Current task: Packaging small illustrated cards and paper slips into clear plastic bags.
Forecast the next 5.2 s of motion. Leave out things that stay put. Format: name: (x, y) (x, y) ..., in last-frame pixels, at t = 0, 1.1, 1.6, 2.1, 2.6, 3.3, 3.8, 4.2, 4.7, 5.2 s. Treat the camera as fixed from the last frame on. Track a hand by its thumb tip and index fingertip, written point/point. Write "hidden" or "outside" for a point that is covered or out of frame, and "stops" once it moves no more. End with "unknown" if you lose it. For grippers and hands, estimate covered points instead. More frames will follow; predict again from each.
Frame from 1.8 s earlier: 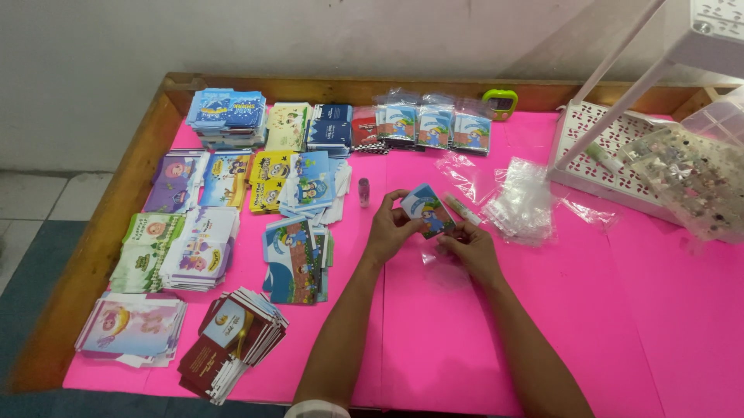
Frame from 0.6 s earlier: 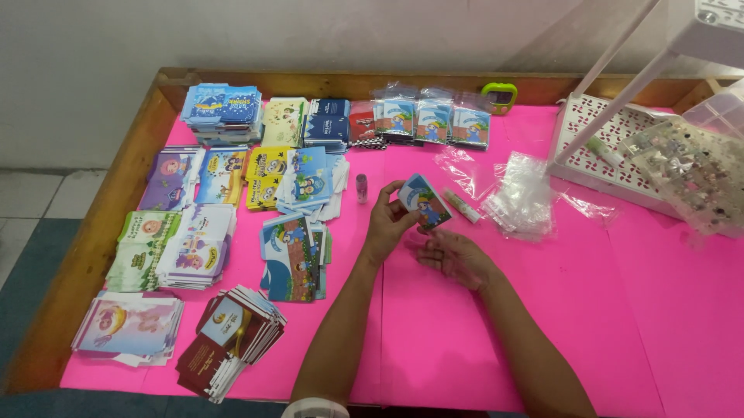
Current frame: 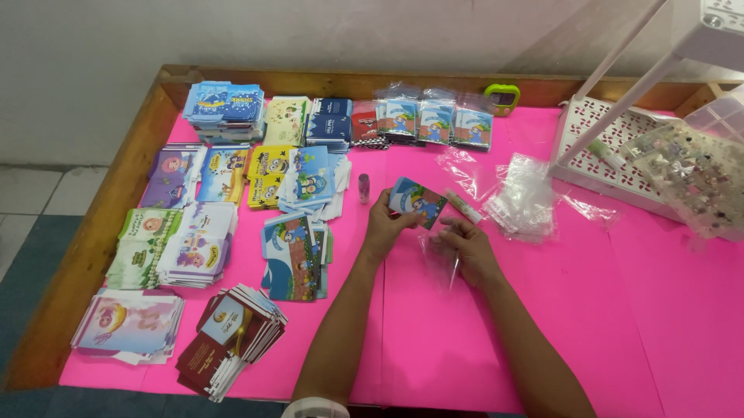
stack of folded blue cartoon cards: (416, 203) (420, 230) (423, 237) (424, 245) (426, 235) (431, 231) (436, 234) (438, 241) stops
small clear plastic bag: (439, 259) (446, 264) (455, 261) (462, 265) (462, 264) (442, 274) (440, 259) (442, 259) (442, 257) (442, 250)
left hand: (417, 214)/(405, 191) (419, 212)/(421, 204) (427, 225)/(427, 220) (431, 234)/(432, 228) (424, 225)/(426, 203) (417, 216)/(426, 206) (416, 217)/(424, 208) (418, 222)/(427, 215) (426, 226)/(428, 214) (422, 222)/(422, 214)
right hand: (437, 235)/(440, 221) (430, 241)/(434, 226) (437, 241)/(439, 221) (446, 238)/(444, 233) (446, 238)/(444, 232) (436, 245)/(434, 241) (438, 236)/(441, 216) (439, 236)/(443, 211) (441, 234)/(448, 216) (433, 245)/(437, 230)

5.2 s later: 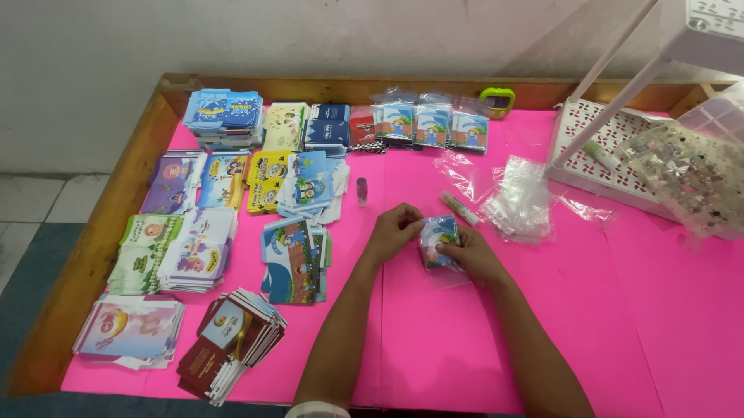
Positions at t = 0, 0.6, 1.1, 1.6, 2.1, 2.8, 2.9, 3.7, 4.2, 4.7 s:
stack of folded blue cartoon cards: (439, 243) (439, 246) (440, 250) (429, 252) (425, 244) (430, 248) (430, 247) (427, 236) (475, 177) (434, 177)
small clear plastic bag: (443, 253) (441, 249) (441, 252) (429, 254) (425, 245) (428, 244) (428, 244) (425, 231) (476, 174) (436, 174)
left hand: (423, 226)/(422, 218) (428, 231)/(430, 220) (430, 232)/(432, 222) (427, 228)/(424, 222) (423, 222)/(420, 214) (426, 225)/(424, 219) (427, 225)/(425, 220) (419, 216)/(420, 205) (415, 212)/(414, 195) (415, 209)/(416, 195)
right hand: (434, 249)/(437, 233) (431, 251)/(434, 238) (431, 248)/(434, 233) (430, 244)/(429, 222) (426, 243)/(425, 238) (428, 242)/(427, 236) (428, 242)/(427, 236) (438, 243)/(437, 220) (481, 186)/(486, 179) (433, 188)/(438, 183)

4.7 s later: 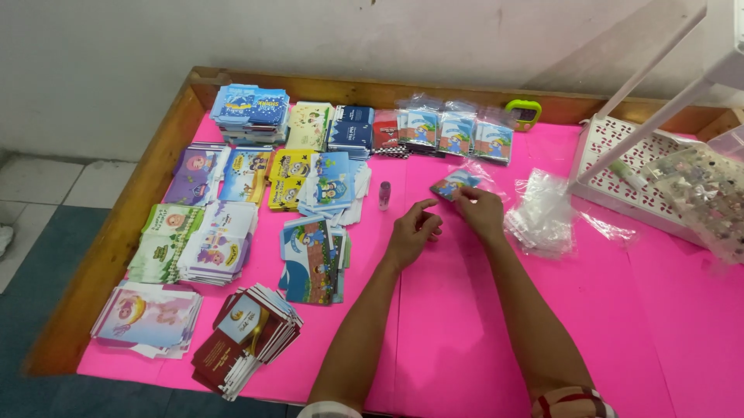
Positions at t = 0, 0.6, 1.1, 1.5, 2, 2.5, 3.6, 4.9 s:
stack of folded blue cartoon cards: (455, 186) (433, 184) (418, 187) (421, 184) stops
small clear plastic bag: (457, 182) (433, 179) (419, 182) (421, 179) stops
unfolded cartoon card with white back: (307, 262) (307, 262) (307, 262) (307, 262) (307, 262) (305, 264) (310, 262) (434, 228)
left hand: (437, 217)/(437, 203) (439, 220)/(439, 230) (441, 220)/(441, 230) (441, 221)/(440, 231) (440, 222)/(439, 233) (442, 224)/(437, 235) (443, 227)/(437, 236) (386, 201)/(370, 175)
right hand: (453, 196)/(458, 192) (440, 190)/(443, 181) (413, 197)/(421, 185) (411, 195)/(418, 174) (421, 187)/(429, 165) (329, 295)/(326, 275) (327, 286)/(323, 281) (455, 242)/(474, 211)

